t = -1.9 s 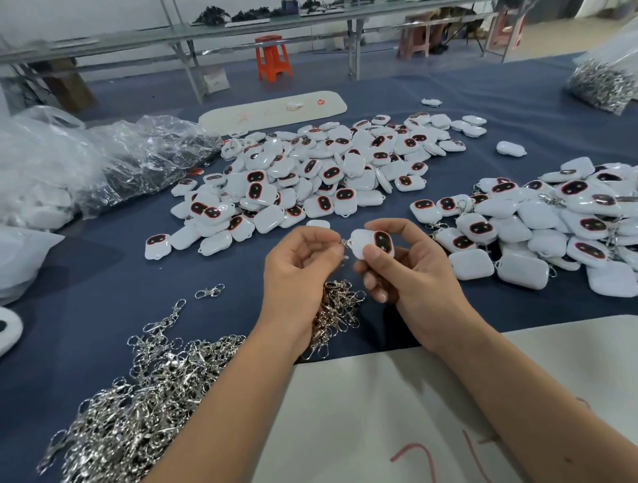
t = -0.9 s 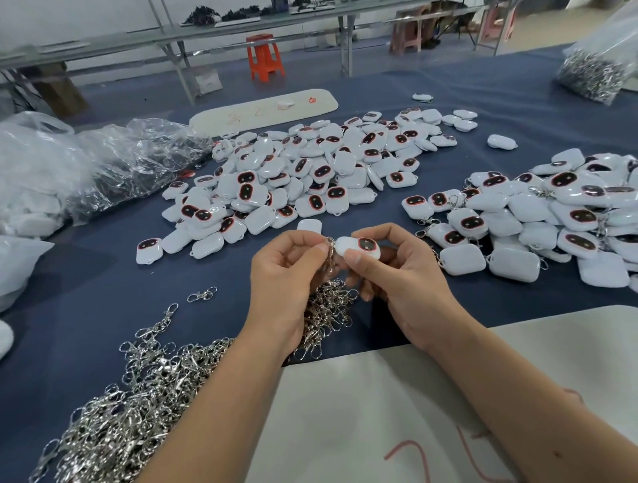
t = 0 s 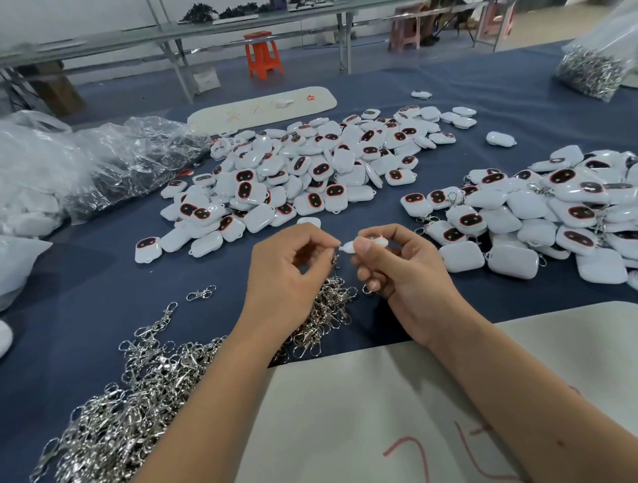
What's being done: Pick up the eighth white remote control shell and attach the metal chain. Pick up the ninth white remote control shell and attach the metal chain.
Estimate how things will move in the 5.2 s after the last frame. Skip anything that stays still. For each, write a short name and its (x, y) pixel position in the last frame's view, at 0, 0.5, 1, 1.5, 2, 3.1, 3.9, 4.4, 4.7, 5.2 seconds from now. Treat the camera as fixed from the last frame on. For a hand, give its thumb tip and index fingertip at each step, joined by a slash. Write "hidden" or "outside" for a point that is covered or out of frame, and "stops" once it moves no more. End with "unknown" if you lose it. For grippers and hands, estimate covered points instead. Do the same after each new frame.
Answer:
white remote control shell: (364, 245) (358, 239) (361, 243) (363, 237) (351, 243) (369, 247) (372, 243) (399, 219) (412, 214) (437, 204)
white remote control shell: (309, 222) (309, 222) (309, 222) (309, 222) (309, 222) (309, 222) (309, 222) (309, 222) (312, 230) (342, 232)
metal keychain clasp: (335, 259) (336, 250) (331, 250) (336, 253) (318, 241) (344, 260) (349, 263) (376, 237) hidden hidden
left hand: (329, 252)/(340, 248) (332, 247)/(333, 234) (325, 243)/(331, 239) (327, 245)/(334, 237) (325, 245)/(324, 237) (345, 262)/(344, 261) (341, 258)/(344, 263) (354, 261)/(335, 240) (334, 254)/(325, 250) (339, 267)/(338, 232)
right hand: (354, 245)/(358, 237) (347, 250)/(355, 229) (350, 251)/(356, 234) (356, 243)/(359, 228) (341, 257)/(353, 236) (363, 245)/(361, 232) (372, 239)/(369, 223) (408, 229)/(407, 198) (409, 239)/(426, 180) (366, 258)/(353, 220)

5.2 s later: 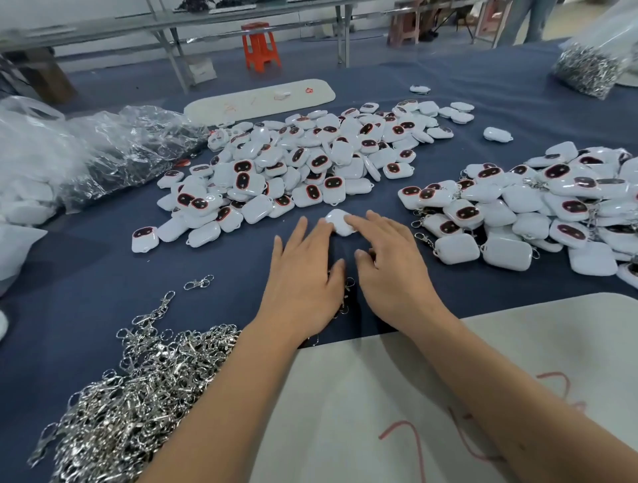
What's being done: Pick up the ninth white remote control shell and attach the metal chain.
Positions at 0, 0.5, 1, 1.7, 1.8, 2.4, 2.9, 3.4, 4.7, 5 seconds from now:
white remote control shell: (341, 222) (372, 243) (411, 223) (383, 245) (385, 246) (391, 246) (387, 245) stops
metal keychain clasp: hidden hidden (368, 266) (341, 232) (341, 233) (350, 241) (346, 242) (346, 242) (351, 245) (349, 248)
left hand: (336, 258)/(336, 224) (352, 273)/(364, 250) (362, 267)/(367, 262) (336, 243)/(336, 237) (338, 245)/(337, 240) (349, 248)/(349, 240) (341, 242)/(348, 242) stops
right hand: (364, 250)/(351, 212) (367, 247)/(379, 224) (424, 219)/(404, 214) (347, 236)/(339, 225) (348, 239)/(340, 232) (356, 241)/(352, 239) (351, 238)/(348, 240) (359, 237)/(353, 237) (357, 236)/(350, 237) (356, 238)/(347, 239)

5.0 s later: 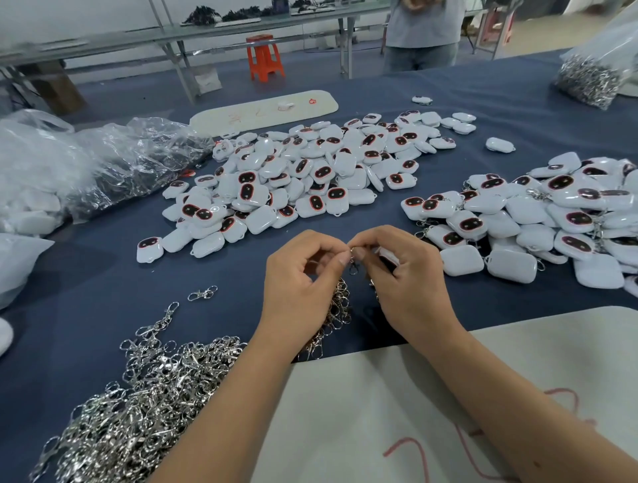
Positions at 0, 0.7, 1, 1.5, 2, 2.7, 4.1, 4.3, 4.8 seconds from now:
white remote control shell: (389, 257) (389, 256) (394, 256) (389, 257) (396, 247) (385, 244) (379, 249) (371, 249) (361, 247)
metal keychain clasp: (353, 260) (349, 257) (353, 256) (348, 259) (343, 255) (361, 275) (355, 258) (350, 255) (333, 259)
left hand: (344, 255)/(351, 256) (335, 247)/(345, 256) (341, 242)/(351, 254) (335, 245)/(345, 254) (325, 249)/(338, 256) (353, 261)/(357, 272) (345, 254)/(357, 246) (340, 249)/(348, 241) (328, 250)/(338, 252)
right hand: (359, 250)/(351, 251) (356, 249)/(352, 253) (361, 249)/(356, 254) (353, 248)/(350, 255) (382, 246)/(392, 226) (370, 231)/(384, 228) (369, 233)/(364, 241) (366, 239)/(358, 242) (347, 259)/(350, 243)

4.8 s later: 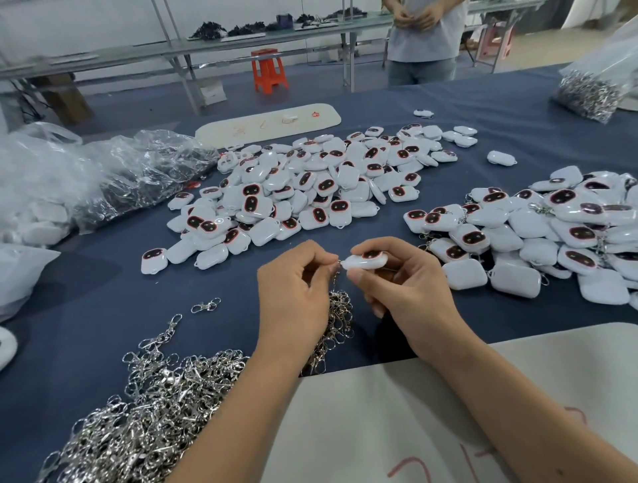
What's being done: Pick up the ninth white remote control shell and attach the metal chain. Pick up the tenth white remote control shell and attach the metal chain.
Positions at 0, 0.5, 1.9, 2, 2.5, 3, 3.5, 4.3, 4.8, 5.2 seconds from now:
white remote control shell: (364, 261) (361, 258) (367, 254) (364, 255) (379, 252) (474, 216) stops
white remote control shell: (340, 213) (340, 213) (340, 213) (340, 213) (340, 213) (340, 213) (342, 221) (386, 277) (392, 273) (393, 270)
metal keychain clasp: (336, 273) (334, 259) (342, 266) (338, 267) (355, 265) hidden hidden hidden hidden hidden
metal keychain clasp: hidden hidden hidden hidden hidden hidden hidden (344, 278) (348, 271) (356, 265)
left hand: (331, 264)/(341, 266) (329, 261)/(330, 251) (340, 259)/(343, 252) (338, 258)/(340, 252) (344, 264)/(356, 261) (329, 265)/(334, 263) (390, 308)/(364, 282) (340, 260)/(343, 271) (340, 262)/(350, 270) (350, 268)/(354, 261)
right hand: (350, 273)/(353, 257) (351, 276)/(351, 252) (354, 267)/(360, 241) (353, 267)/(359, 243) (364, 252)/(374, 243) (375, 254)/(386, 220) (343, 240)/(334, 220) (346, 269)/(350, 270) (353, 267)/(362, 273) (360, 264)/(364, 270)

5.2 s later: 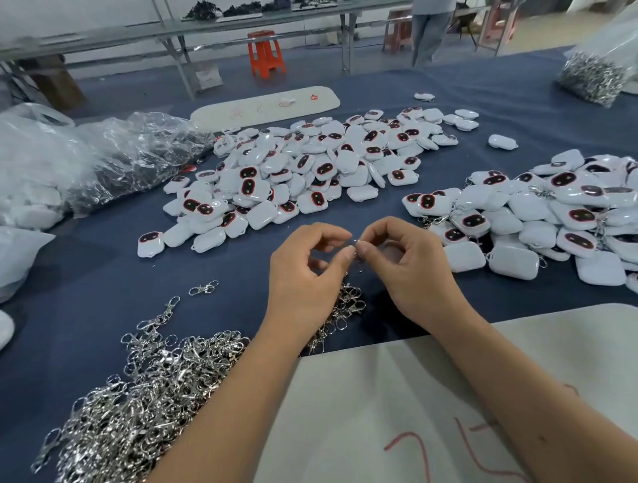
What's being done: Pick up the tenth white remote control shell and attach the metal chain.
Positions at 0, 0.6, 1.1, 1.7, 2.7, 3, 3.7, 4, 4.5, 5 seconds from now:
white remote control shell: (392, 251) (392, 254) (389, 255) (392, 252) (385, 249) (387, 253) (384, 254) (389, 251) (374, 249) (381, 244)
metal keychain clasp: (355, 247) (352, 249) (353, 255) (352, 254) (356, 270) (361, 277) (363, 271) (370, 263) (351, 255) (345, 257)
left hand: (349, 250)/(352, 242) (345, 247)/(352, 248) (346, 251)/(354, 255) (341, 241)/(352, 248) (342, 256)/(350, 266) (345, 262)/(353, 270) (349, 261)/(355, 268) (359, 257)/(370, 251) (343, 246)/(353, 241) (336, 252)/(339, 248)
right hand: (359, 246)/(363, 251) (356, 250)/(354, 252) (358, 253)/(355, 256) (357, 247)/(360, 254) (378, 232)/(368, 239) (380, 237)/(369, 251) (380, 238)/(370, 252) (385, 234)/(373, 246) (371, 229)/(358, 247) (383, 235)/(367, 234)

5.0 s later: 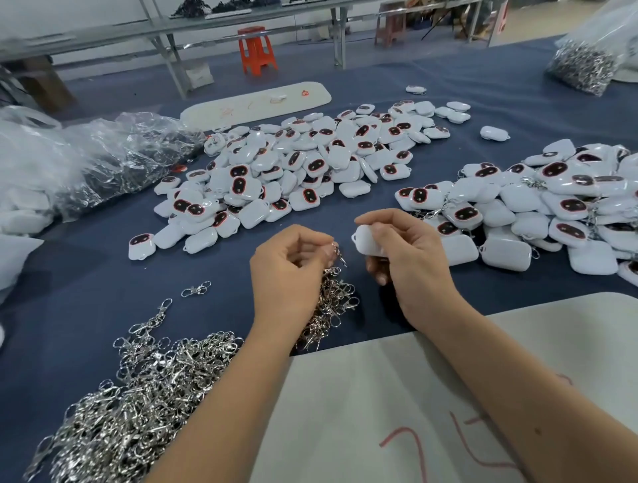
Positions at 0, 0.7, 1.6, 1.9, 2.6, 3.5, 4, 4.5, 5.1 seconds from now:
white remote control shell: (373, 240) (375, 243) (375, 242) (377, 245) (377, 253) (381, 245) (376, 247) (382, 237) (384, 246)
metal keychain clasp: (338, 254) (341, 243) (345, 247) (349, 248) (349, 255) (345, 248) (345, 250) (359, 262) (361, 271)
left hand: (328, 249)/(331, 245) (337, 247)/(339, 243) (339, 250)/(345, 253) (342, 250)/(347, 252) (340, 252)/(345, 261) (334, 241)/(342, 248) (336, 247)/(342, 255) (345, 249)/(348, 257) (346, 254)/(350, 263)
right hand: (375, 230)/(359, 230) (350, 241)/(345, 238) (350, 246)/(344, 249) (353, 248)/(349, 252) (352, 254)/(352, 258) (354, 239)/(354, 246) (356, 238)/(352, 245) (369, 225)/(367, 222) (370, 229)/(370, 246)

